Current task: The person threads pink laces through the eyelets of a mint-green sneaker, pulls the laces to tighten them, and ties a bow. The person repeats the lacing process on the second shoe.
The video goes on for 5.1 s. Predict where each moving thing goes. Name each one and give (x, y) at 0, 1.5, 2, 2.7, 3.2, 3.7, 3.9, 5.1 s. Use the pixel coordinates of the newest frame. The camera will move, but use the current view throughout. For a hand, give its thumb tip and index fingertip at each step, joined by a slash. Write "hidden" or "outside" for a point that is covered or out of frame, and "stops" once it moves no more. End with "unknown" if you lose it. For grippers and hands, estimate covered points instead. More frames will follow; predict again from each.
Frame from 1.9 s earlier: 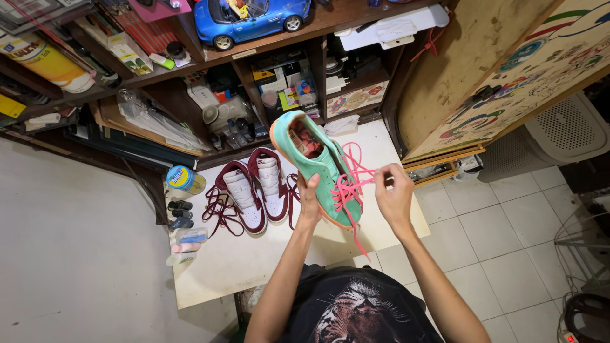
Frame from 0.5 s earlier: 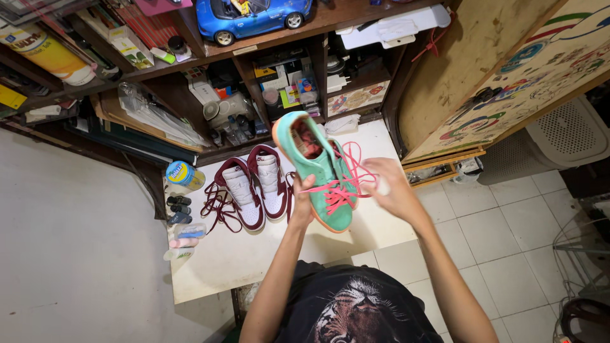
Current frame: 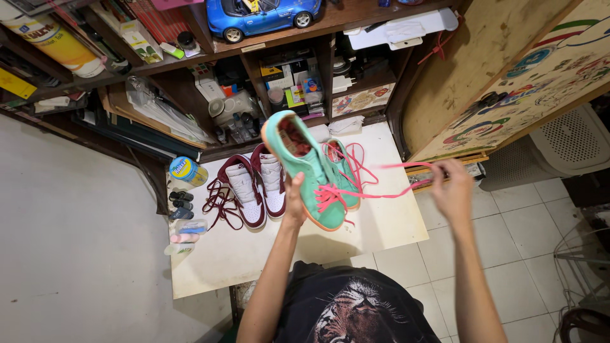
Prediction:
mint-green sneaker with orange sole: (305, 171) (318, 173) (318, 169) (319, 167) (311, 162) (324, 161) (310, 156) (314, 157)
pink shoelace: (360, 193) (341, 204) (345, 199) (349, 197) (346, 204) (353, 190) (351, 200) (337, 189)
left hand: (302, 174)/(301, 158) (335, 182)/(325, 165) (336, 179)/(326, 162) (339, 178)/(325, 160) (330, 170)/(316, 152) (344, 172)/(328, 152) (331, 167)/(315, 148) (312, 165)/(313, 150)
right hand: (432, 169)/(431, 169) (340, 198)/(345, 197) (347, 208)/(351, 209) (347, 210)/(353, 207) (361, 256)/(367, 249) (349, 204)/(351, 206) (365, 245)/(370, 244) (367, 204)/(365, 198)

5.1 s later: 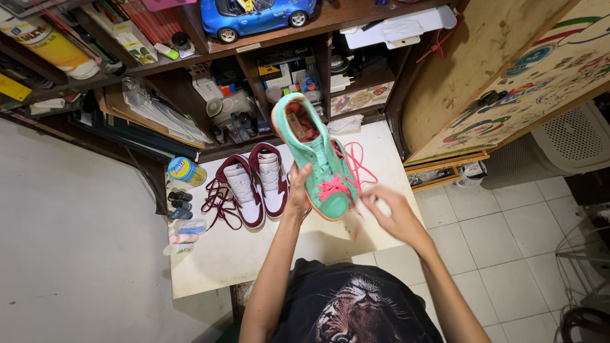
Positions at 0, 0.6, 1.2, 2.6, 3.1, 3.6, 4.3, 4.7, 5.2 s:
mint-green sneaker with orange sole: (313, 157) (310, 157) (313, 158) (325, 170) (342, 197) (340, 189) (328, 193) (320, 190) (311, 189)
pink shoelace: (335, 190) (340, 189) (341, 191) (365, 188) (357, 172) (358, 170) (349, 181) (337, 179) (326, 172)
left hand: (310, 166)/(311, 150) (326, 173)/(310, 149) (324, 179)/(314, 152) (286, 197)/(320, 162) (329, 187)/(340, 173) (349, 181)/(339, 165) (333, 189)/(319, 165) (325, 184)/(312, 165) (318, 185)/(302, 161)
right hand: (365, 204)/(363, 198) (340, 193)/(344, 193) (351, 184)/(354, 178) (370, 166)/(368, 166) (356, 178)/(353, 178) (358, 181)/(363, 178) (362, 195)/(365, 191) (345, 190)/(350, 186) (322, 190)/(329, 188)

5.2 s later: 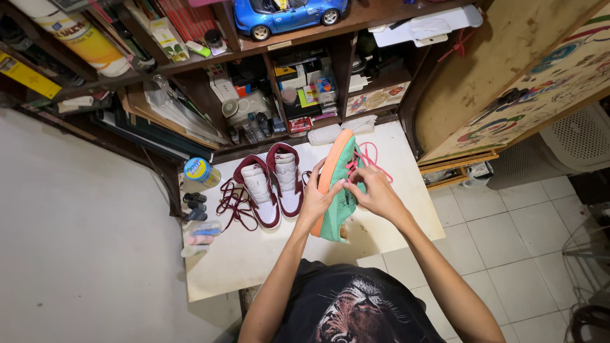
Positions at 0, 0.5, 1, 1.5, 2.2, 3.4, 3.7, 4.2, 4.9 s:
mint-green sneaker with orange sole: (336, 186) (322, 171) (331, 170) (322, 176) (308, 174) (331, 170) (320, 154) (303, 153) (292, 145)
pink shoelace: (353, 169) (356, 162) (350, 157) (338, 163) (343, 160) (331, 169) (319, 147) (340, 162) (320, 174)
left hand: (344, 182)/(327, 159) (328, 166)/(310, 140) (337, 166)/(322, 140) (330, 168)/(319, 145) (308, 162)/(305, 152) (317, 171)/(337, 181) (317, 174)/(314, 155) (303, 175)/(307, 164) (290, 158)/(302, 154)
right hand: (349, 187)/(355, 185) (393, 161)/(388, 160) (353, 167)/(354, 164) (340, 176)/(340, 160) (411, 156)/(407, 150) (346, 169)/(339, 154) (327, 170)/(333, 154) (387, 155)/(395, 144) (400, 189)/(410, 182)

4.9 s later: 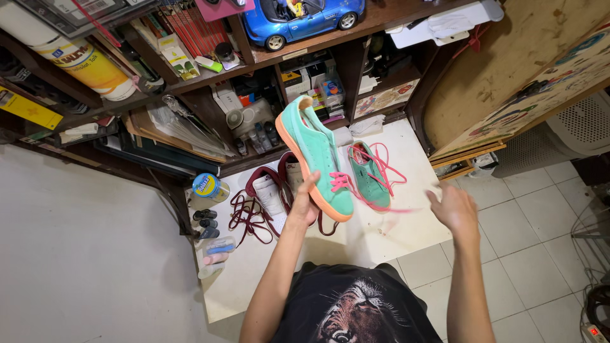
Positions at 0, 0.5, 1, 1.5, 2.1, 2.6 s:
mint-green sneaker with orange sole: (315, 158) (333, 161) (338, 164) (340, 165) (337, 158) (333, 156)
pink shoelace: (347, 186) (359, 197) (361, 200) (365, 198) stops
left hand: (317, 173)/(325, 166) (348, 186)/(342, 166) (351, 187)/(344, 165) (353, 186)/(351, 169) (354, 185)/(338, 154) (349, 181)/(335, 157)
right hand: (428, 193)/(437, 185) (356, 188)/(363, 185) (365, 198)/(369, 196) (371, 205)/(373, 207) (358, 199)/(364, 202) (372, 207)/(374, 200)

